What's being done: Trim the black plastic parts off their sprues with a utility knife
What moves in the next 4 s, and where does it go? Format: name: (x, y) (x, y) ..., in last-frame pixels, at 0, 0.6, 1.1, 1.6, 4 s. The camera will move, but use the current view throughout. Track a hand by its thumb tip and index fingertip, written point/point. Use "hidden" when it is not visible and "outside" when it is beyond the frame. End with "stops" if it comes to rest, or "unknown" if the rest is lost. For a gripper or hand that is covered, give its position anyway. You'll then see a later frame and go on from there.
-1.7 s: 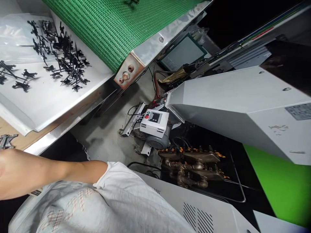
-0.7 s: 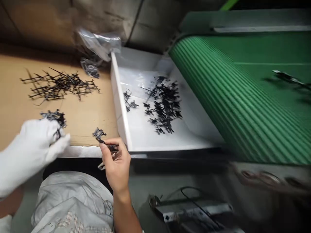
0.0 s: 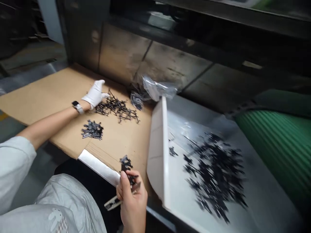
utility knife: (120, 199) (114, 194) (107, 197) (119, 189) (118, 182)
small black plastic part: (130, 178) (124, 171) (117, 167) (111, 172) (114, 172)
left hand: (106, 94)/(102, 82) (99, 88)/(96, 88) (116, 162)/(121, 167) (116, 169)/(101, 172) (111, 179)/(117, 180)
right hand: (122, 168)/(121, 175) (119, 165)/(119, 173) (114, 163)/(112, 173) (111, 162)/(113, 172) (113, 189)/(122, 167)

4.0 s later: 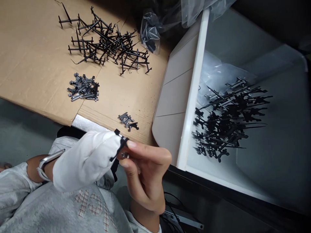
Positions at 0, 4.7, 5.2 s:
utility knife: (125, 156) hidden (144, 155)
right hand: (119, 160)/(131, 141) (115, 157)/(129, 153) (120, 155)/(125, 141)

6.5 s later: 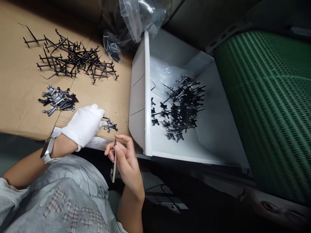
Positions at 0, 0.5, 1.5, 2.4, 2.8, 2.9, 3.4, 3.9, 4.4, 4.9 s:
utility knife: (114, 161) (118, 145) (106, 157) (105, 158) (106, 160) (105, 160) (108, 161) (111, 158) (111, 159) (111, 162)
small black plastic part: (104, 122) (105, 135) (94, 157) (94, 158) (96, 161) (96, 161) (98, 161) (105, 158) (103, 158) (102, 163)
left hand: (101, 119)/(100, 118) (105, 135)/(104, 137) (113, 136)/(101, 149) (107, 134)/(98, 153) (106, 136)/(94, 156) (108, 136)/(95, 155) (105, 136)/(96, 156) (114, 136)/(100, 155) (112, 135)/(102, 155) (106, 136)/(98, 156)
right hand: (116, 142)/(115, 138) (107, 140)/(107, 135) (99, 162)/(105, 144) (98, 162)/(98, 147) (98, 161)/(97, 150) (98, 163)/(97, 152) (100, 162)/(103, 145) (102, 160)/(106, 150) (101, 160)/(106, 144) (99, 162)/(103, 154)

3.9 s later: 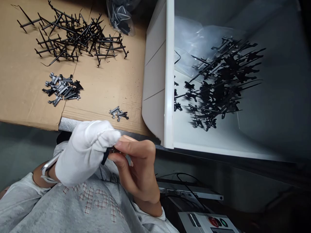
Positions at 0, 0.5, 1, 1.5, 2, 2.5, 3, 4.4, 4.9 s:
utility knife: (117, 152) (117, 153) (118, 157) (120, 161) (124, 164) (126, 167) (126, 170) hidden hidden
small black plastic part: (107, 153) (106, 153) (104, 156) (107, 160) (109, 162) (111, 164) (112, 168) hidden hidden
left hand: (120, 126)/(106, 148) (119, 125)/(107, 148) (111, 126)/(103, 149) (116, 130)/(102, 153) (121, 132)/(104, 155) (121, 133)/(103, 156) (122, 134)/(105, 158) unknown
right hand: (108, 153)/(110, 143) (107, 153)/(109, 136) (104, 156)/(106, 148) (105, 163)/(109, 152) (108, 164)/(116, 156) (109, 166)/(118, 156) (108, 167)/(118, 158) unknown

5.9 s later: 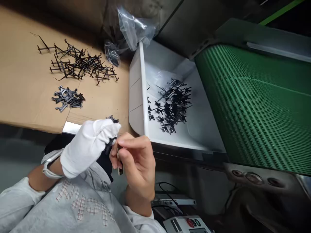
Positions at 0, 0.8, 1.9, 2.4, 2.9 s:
utility knife: (119, 161) (123, 149) (124, 136) (112, 134) (119, 136)
small black plastic part: (111, 144) (115, 146) (115, 161) (106, 138) (111, 144)
left hand: (115, 124)/(108, 141) (120, 126)/(113, 144) (127, 140)/(115, 160) (107, 120)/(109, 130) (113, 122)/(113, 136)
right hand: (115, 150)/(117, 147) (101, 156)/(117, 145) (127, 126)/(136, 116) (113, 139)/(114, 125) (106, 155)/(112, 137)

